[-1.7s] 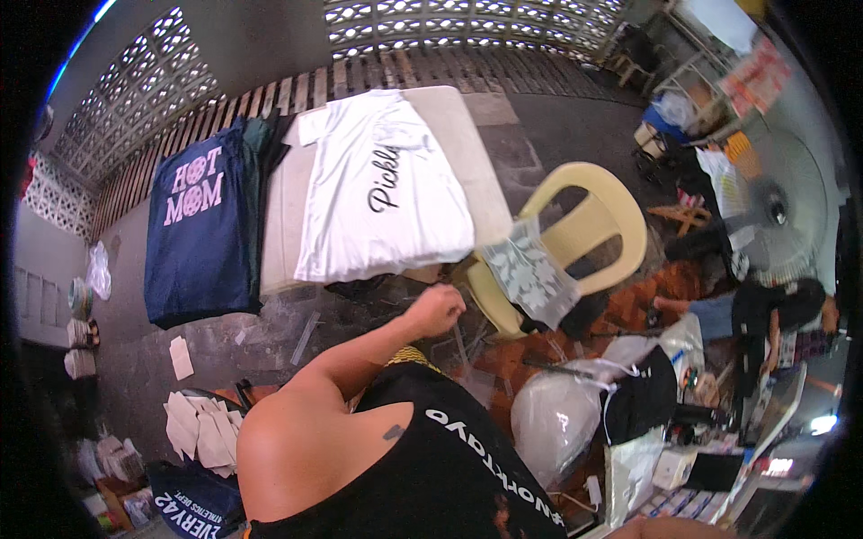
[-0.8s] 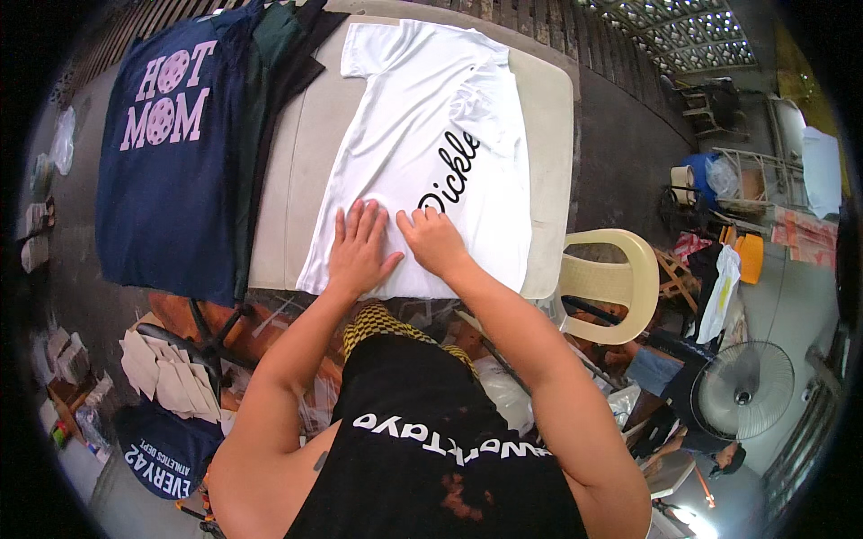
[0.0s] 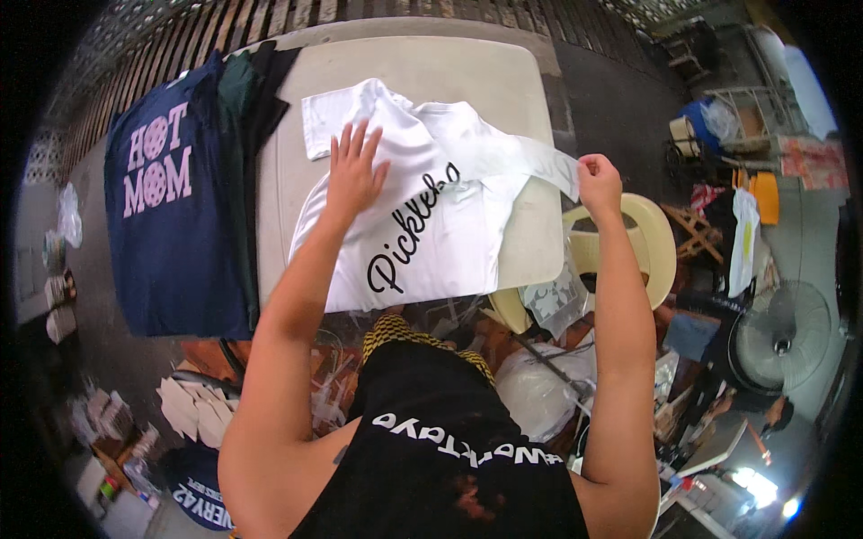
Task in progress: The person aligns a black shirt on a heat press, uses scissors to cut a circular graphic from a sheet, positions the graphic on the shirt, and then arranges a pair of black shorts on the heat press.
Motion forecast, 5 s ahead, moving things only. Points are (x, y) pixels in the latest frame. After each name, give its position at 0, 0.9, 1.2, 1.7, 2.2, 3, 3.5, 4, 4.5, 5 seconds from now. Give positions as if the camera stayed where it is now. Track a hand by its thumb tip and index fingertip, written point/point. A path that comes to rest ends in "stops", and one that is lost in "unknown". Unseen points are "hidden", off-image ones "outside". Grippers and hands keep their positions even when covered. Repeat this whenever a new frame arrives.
white printed T-shirt: (411, 202) (358, 172) (378, 224) (519, 414) outside outside outside stops
long clear transfer film strip: (526, 159) (507, 458) (531, 460) hidden hidden hidden hidden hidden hidden hidden
left hand: (389, 158)/(378, 123) (402, 118)/(396, 105) (469, 219)/(469, 182) (525, 419)/(540, 413) (425, 511)/(435, 513) outside outside outside outside outside/(426, 535)
right hand: (584, 166)/(585, 165) (478, 477)/(479, 474) (532, 450)/(529, 449) (518, 448)/(514, 438) outside outside outside outside outside outside

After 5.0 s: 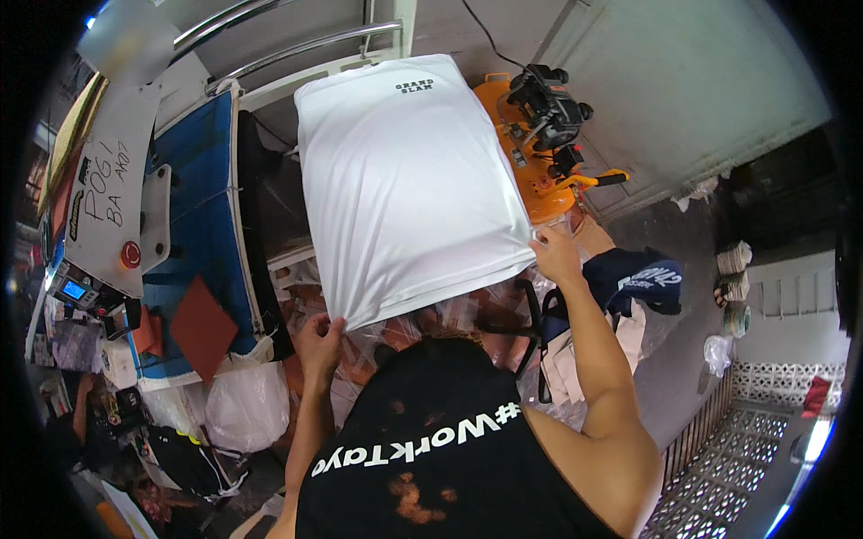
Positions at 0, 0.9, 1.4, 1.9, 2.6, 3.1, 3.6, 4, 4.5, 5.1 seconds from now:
white printed T-shirt: (405, 189) (391, 16) (404, 162) (409, 177) (431, 181) stops
blue and white sliding heat press head: (148, 216) (148, 216) (148, 216) (148, 216) (139, 211) (136, 205) (238, 175) (355, 104) (420, 94) (385, 110)
black T-shirt with yellow ball graphic: hidden hidden hidden hidden hidden hidden (162, 302) (162, 302) (183, 272) (181, 271)
left hand: (337, 316)/(336, 320) (159, 99)/(174, 78) (303, 288)/(304, 280) (317, 315)/(318, 305) (108, 292)/(97, 306) (126, 287)/(119, 304) (233, 328)/(201, 316) (200, 411)/(198, 408) (172, 361)/(167, 358) (149, 360)/(154, 363)
right hand: (532, 240)/(543, 237) (605, 12)/(601, 9) (538, 210)/(541, 204) (547, 241)/(549, 238) (511, 278)/(511, 283) (449, 323)/(446, 317) (365, 256)/(352, 226) (370, 137)/(458, 101) (504, 103)/(545, 93) (278, 292)/(300, 265)

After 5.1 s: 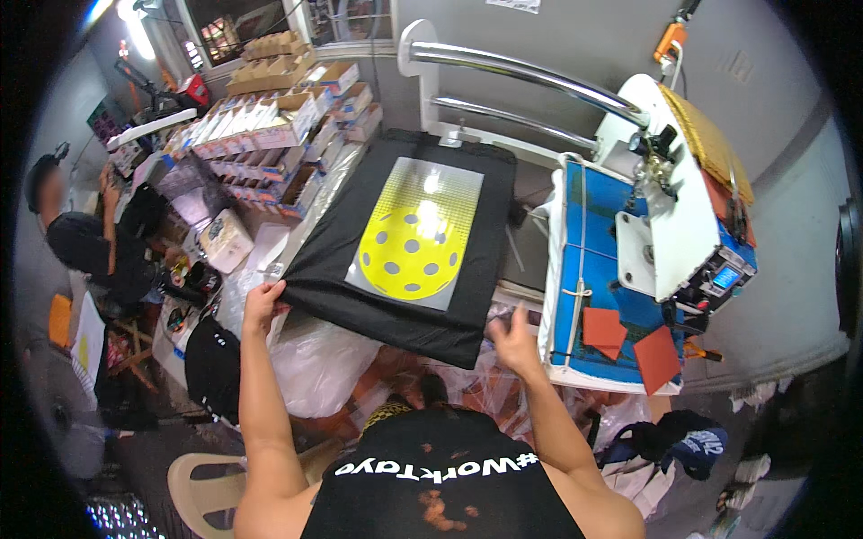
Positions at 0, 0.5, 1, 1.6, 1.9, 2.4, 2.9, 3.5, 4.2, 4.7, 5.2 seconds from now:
black T-shirt with yellow ball graphic: (411, 243) (341, 353) hidden outside outside outside outside outside hidden hidden hidden
black shorts with white drawstring: (213, 367) (213, 367) (213, 367) (213, 367) (213, 367) (213, 367) (219, 377) (192, 380) (211, 396) (303, 402) (397, 360)
left hand: (282, 281)/(284, 287) (246, 415)/(256, 397) unknown
right hand: (497, 321)/(517, 310) (566, 233)/(554, 190) outside outside (308, 471)/(302, 464) (432, 415)/(438, 408) (325, 387)/(329, 380) (156, 355)/(156, 352) (214, 389)/(216, 359) (360, 413)/(362, 367) (481, 280)/(484, 250)

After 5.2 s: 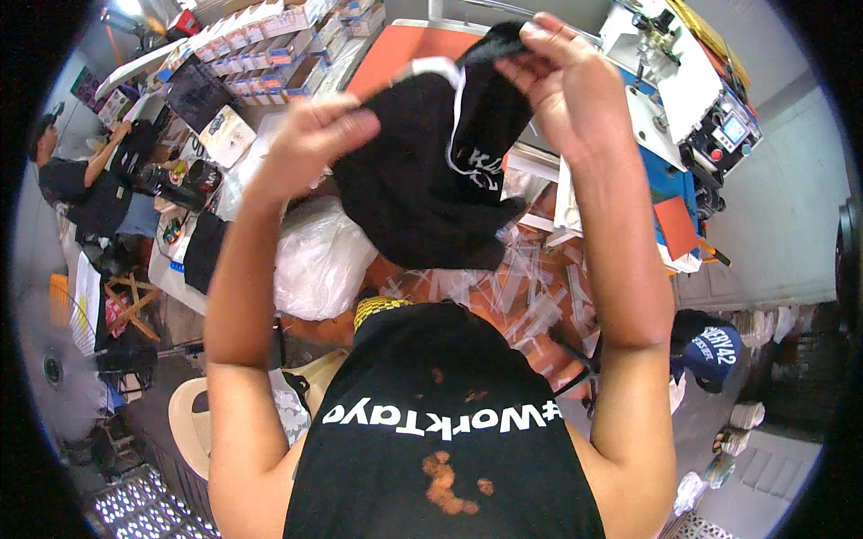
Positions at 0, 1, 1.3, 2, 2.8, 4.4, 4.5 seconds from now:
black shorts with white drawstring: (431, 168) (399, 118) (424, 198) (384, 236) (363, 135) outside outside
left hand: (372, 126)/(376, 132) outside (321, 172)/(320, 160) (312, 219)/(337, 208) (242, 41)/(266, 45) unknown
right hand: (534, 30)/(532, 18) (528, 116)/(520, 100) (531, 159)/(481, 135) (447, 184)/(427, 192) (555, 144)/(511, 106) unknown

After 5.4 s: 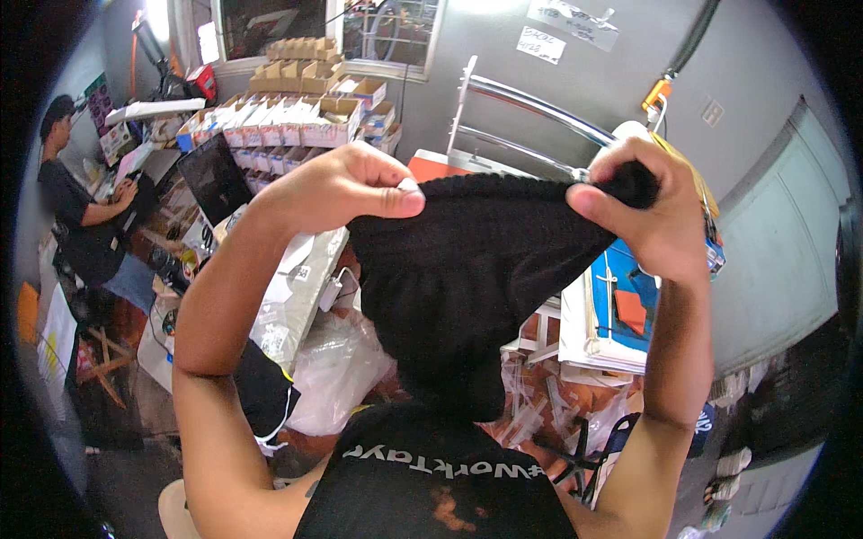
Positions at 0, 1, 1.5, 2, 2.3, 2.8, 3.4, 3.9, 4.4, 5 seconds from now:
black shorts with white drawstring: (465, 276) (517, 284) (463, 200) (460, 336) (454, 256) (441, 280) (458, 270) (444, 280) stops
stack of small red pads: (628, 310) (628, 310) (628, 310) (628, 310) (628, 310) (628, 310) (628, 310) (628, 310) (635, 317) (473, 249)
left hand: (429, 206)/(414, 218) (378, 241)/(392, 227) (377, 83)/(379, 78) (339, 202)/(320, 151) (389, 132)/(386, 101) (439, 219)/(443, 198) (488, 270)/(485, 246) (462, 266)/(466, 242) (464, 269)/(467, 247) (457, 247)/(472, 231)
right hand: (581, 209)/(604, 191) (631, 212)/(625, 221) (611, 217)/(628, 197) (642, 327)/(651, 303) (577, 212)/(588, 201) (472, 237)/(491, 220) (498, 263)/(509, 246) (596, 292)/(597, 296) (632, 313)/(655, 316) (484, 263)/(491, 237)

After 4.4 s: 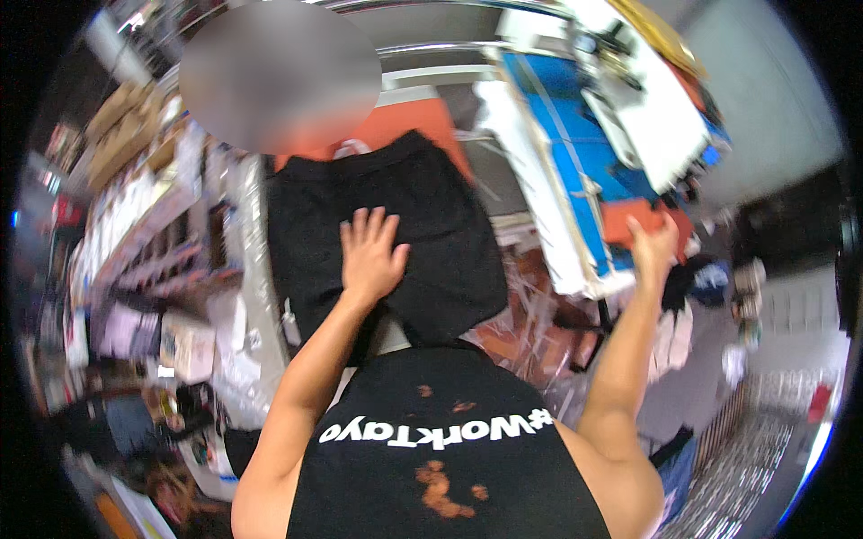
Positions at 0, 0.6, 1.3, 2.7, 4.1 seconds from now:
black shorts with white drawstring: (384, 243) (384, 243) (384, 243) (383, 259) (391, 260)
stack of small red pads: (627, 222) (396, 228) (400, 222) (402, 254) hidden
left hand: (398, 248)/(388, 220) (376, 234)/(382, 208) (383, 236)/(388, 217) (387, 250)/(381, 236) (360, 183)/(356, 160)
right hand: (621, 217)/(648, 210) (418, 232)/(410, 199) (419, 214)/(432, 195) (389, 172)/(390, 160) (393, 170)/(393, 157)

